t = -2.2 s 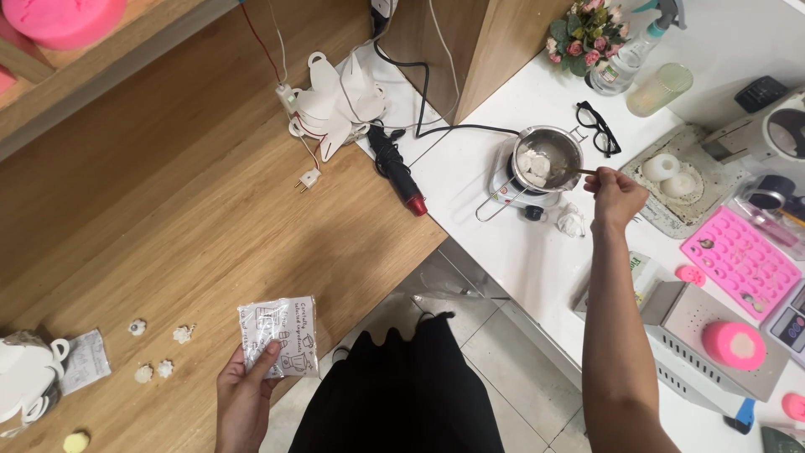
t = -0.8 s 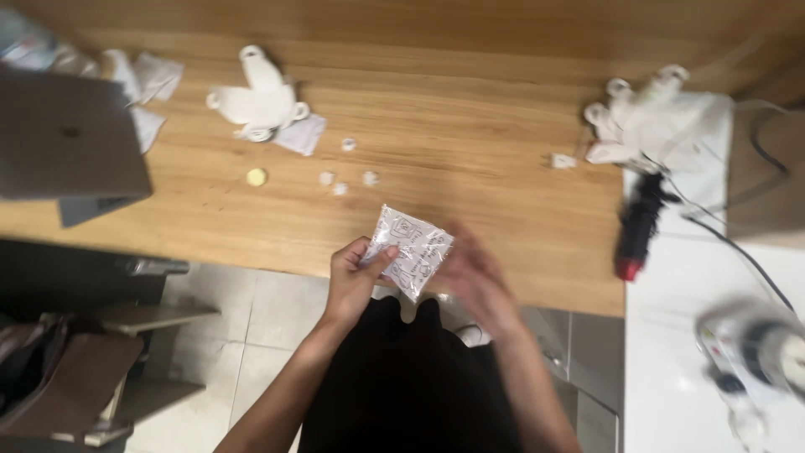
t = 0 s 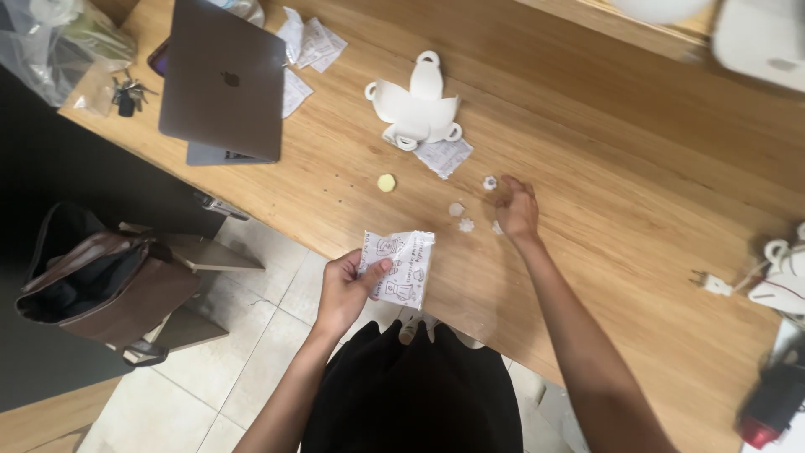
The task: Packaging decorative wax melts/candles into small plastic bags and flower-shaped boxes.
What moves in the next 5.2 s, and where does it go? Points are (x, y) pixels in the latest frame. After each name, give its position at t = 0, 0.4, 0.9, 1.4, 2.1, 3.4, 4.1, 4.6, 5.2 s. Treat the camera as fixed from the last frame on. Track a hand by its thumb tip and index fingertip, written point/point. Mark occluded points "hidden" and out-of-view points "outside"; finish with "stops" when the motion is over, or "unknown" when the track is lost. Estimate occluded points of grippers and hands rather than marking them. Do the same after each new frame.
printed clear plastic bag: (398, 267) (379, 265) (506, 270) (512, 235) (461, 258) (641, 339) (663, 360) (688, 360) (701, 361)
small white wax flower: (491, 184) (491, 185) (504, 248) (520, 324) (506, 324) (693, 374) (695, 391) (718, 401) (716, 398)
left hand: (387, 262)/(392, 264) (371, 259)/(375, 252) (502, 266)/(504, 259) (500, 249)/(505, 241) (454, 256)/(455, 247) (629, 326)/(613, 326) (656, 359)/(664, 344) (673, 359)/(681, 354) (691, 359)/(699, 348)
right hand: (502, 201)/(503, 182) (489, 196)/(490, 183) (523, 293)/(517, 269) (591, 310)/(587, 287) (497, 331)/(502, 311) (659, 377)/(682, 342) (700, 404)/(725, 378) (715, 423)/(717, 385) (730, 410)/(738, 390)

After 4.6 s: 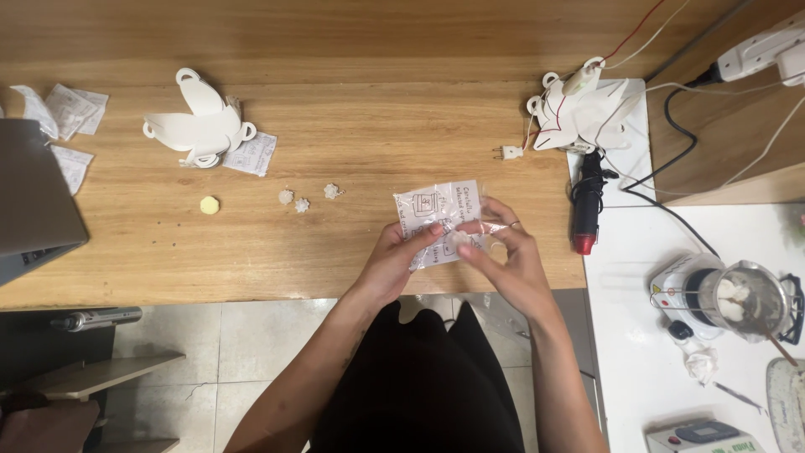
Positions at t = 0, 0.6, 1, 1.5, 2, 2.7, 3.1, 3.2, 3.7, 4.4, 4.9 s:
printed clear plastic bag: (440, 224) (449, 219) (473, 224) (479, 221) (458, 225) (473, 217) (460, 225) (456, 225) (452, 250) (434, 232) (393, 240)
small white wax flower: (460, 242) (459, 240) (482, 240) (481, 233) hidden hidden hidden hidden hidden hidden hidden
left hand: (435, 229)/(446, 223) (443, 222)/(453, 211) (453, 208)/(456, 173) (449, 203)/(452, 197) (449, 203)/(461, 189) (463, 236)/(473, 216) (462, 239)/(462, 210) (458, 239)/(461, 216) (441, 268)/(445, 243) (440, 258)/(411, 180) (388, 256)/(393, 215)
right hand: (469, 259)/(458, 230) (478, 244)/(473, 226) (511, 221)/(540, 164) (518, 216)/(552, 165) (486, 242)/(490, 195) (504, 213)/(494, 209) (481, 216)/(463, 214) (485, 212)/(476, 217) (491, 265)/(488, 247) (452, 219)/(468, 178) (414, 213)/(419, 173)

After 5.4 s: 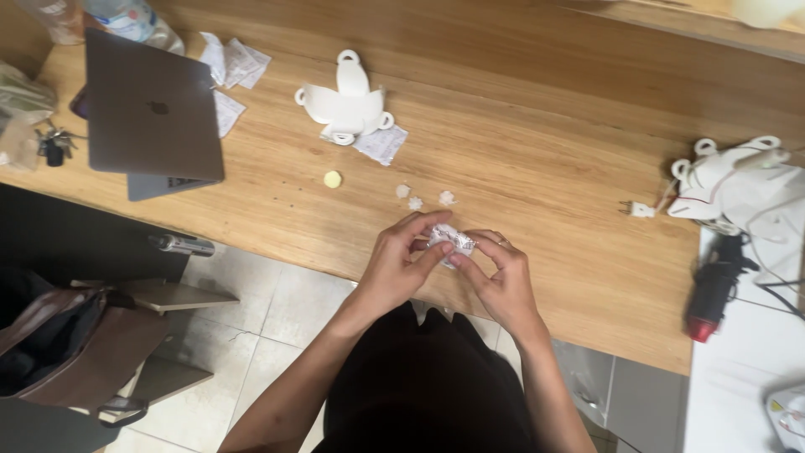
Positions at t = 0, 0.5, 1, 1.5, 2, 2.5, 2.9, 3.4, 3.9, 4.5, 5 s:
printed clear plastic bag: (450, 242) (467, 237) (530, 276) (514, 269) (491, 271) (493, 260) (497, 270) (495, 276) (487, 268) (475, 267) (489, 265)
green and white petal-fold paper box: hidden (338, 95) (344, 93) (499, 269) (496, 269) (506, 274) (502, 265) (503, 265) (499, 260) (486, 266) (496, 265)
left hand: (451, 246)/(451, 209) (396, 181)/(388, 148) (351, 132)/(352, 133) (463, 290)/(470, 287) (491, 266)/(480, 223) (493, 272)/(498, 234) (490, 264)/(474, 207) (481, 286)/(494, 255) (479, 274)/(480, 263) (452, 271)/(438, 256) (481, 259)/(488, 232)
right hand: (458, 258)/(456, 239) (470, 244)/(470, 254) (536, 282)/(529, 293) (521, 273)/(522, 281) (491, 271)/(499, 275) (513, 318)/(528, 296) (523, 279)/(561, 264) (512, 280)/(540, 261) (501, 284)/(503, 258) (486, 269)/(490, 267) (512, 276)/(517, 264)

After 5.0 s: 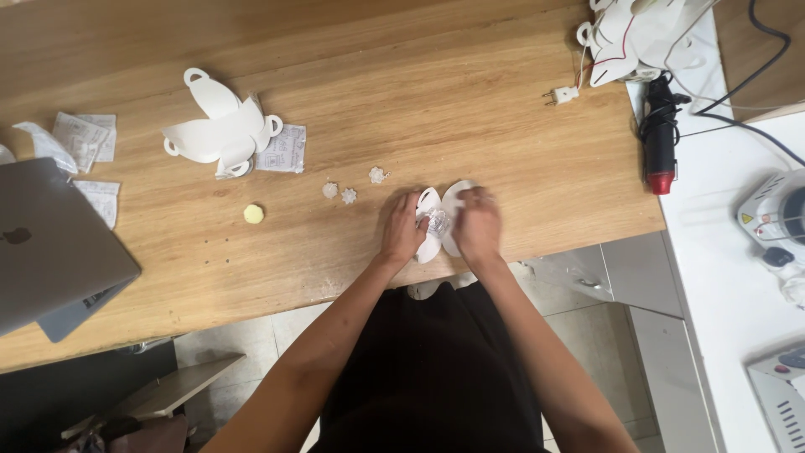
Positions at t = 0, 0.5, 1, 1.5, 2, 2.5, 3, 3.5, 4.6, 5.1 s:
green and white petal-fold paper box: (441, 220) (451, 219) (453, 217) (445, 216) (440, 217) (439, 215) (443, 215) (445, 166) stops
left hand: (427, 219)/(421, 190) (432, 227)/(437, 207) (436, 220)/(438, 212) (437, 216)/(440, 212) (434, 233)/(443, 199) (422, 217)/(427, 210) (435, 219)/(441, 213) (251, 190)/(242, 178) (281, 182)/(268, 144) (298, 150)/(286, 154)
right hand: (463, 220)/(462, 207) (446, 233)/(459, 211) (501, 218)/(512, 185) (461, 217)/(454, 207) (445, 218)/(445, 209) (451, 217)/(448, 210) (451, 220)/(450, 213) (463, 248)/(486, 217) (457, 243)/(467, 222) (517, 278)/(519, 271)

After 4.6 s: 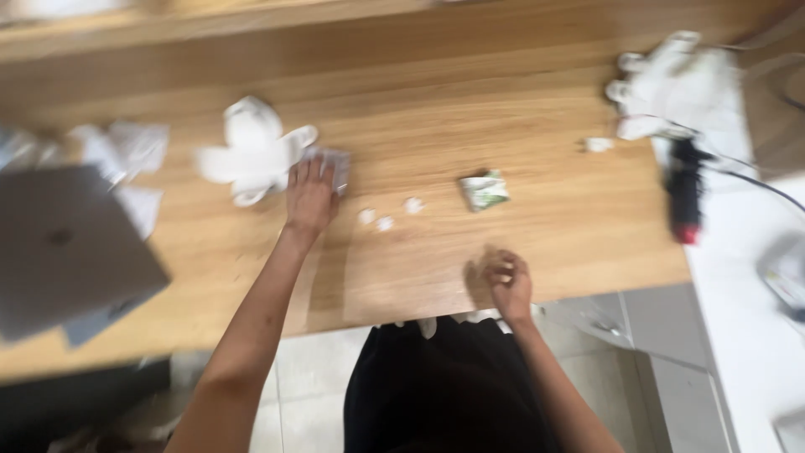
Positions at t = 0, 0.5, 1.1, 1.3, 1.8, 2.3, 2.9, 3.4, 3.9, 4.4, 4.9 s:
printed clear plastic bag: (330, 170) (335, 152) (427, 225) (442, 232) (494, 249) (491, 248) (510, 258) (520, 264) (529, 265) (531, 266) (535, 270)
left hand: (326, 198)/(319, 161) (345, 168)/(332, 171) (418, 227)/(417, 232) (435, 237)/(433, 241) (491, 257)/(488, 256) (489, 256)/(486, 256) (506, 267)/(503, 267) (518, 270)/(515, 269) (529, 270)/(525, 270) (533, 272)/(528, 271) (538, 276)/(533, 276)
right hand: (493, 272)/(504, 251) (553, 312)/(554, 305) (804, 337)/(792, 336) (800, 325)/(779, 327) (793, 330)/(763, 322) outside outside outside outside outside outside

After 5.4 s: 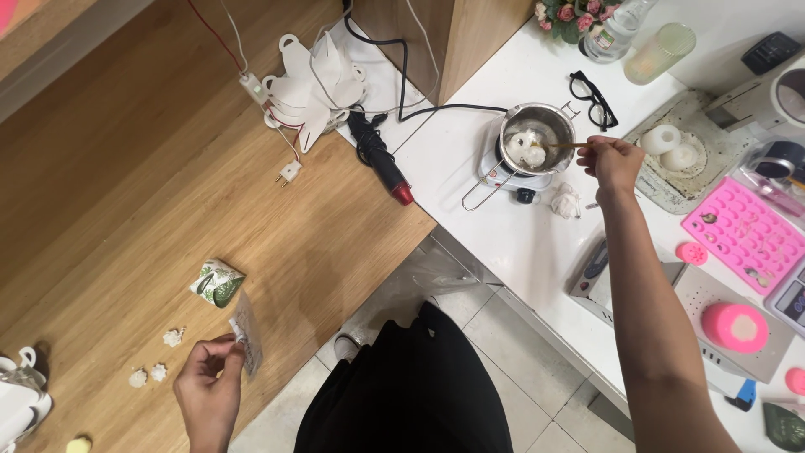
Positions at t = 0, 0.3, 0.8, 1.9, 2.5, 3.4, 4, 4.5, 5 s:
printed clear plastic bag: (247, 335) (247, 335) (246, 334) (247, 335) (248, 336) (233, 350) (263, 305) (145, 374) (148, 382)
left hand: (237, 347)/(235, 349) (237, 347)/(235, 349) (238, 347)/(235, 349) (239, 349)/(236, 351) (239, 350)/(237, 353) (232, 352)/(228, 354) (250, 343)/(221, 333) (142, 378)/(156, 356) (124, 404)/(135, 381)
right hand: (599, 140)/(589, 141) (606, 151)/(597, 148) (590, 143)/(582, 140) (599, 138)/(591, 138) (588, 155)/(580, 151) (574, 152)/(602, 143) (270, 276)/(265, 283) (146, 373)/(145, 347) (172, 322)/(169, 328)

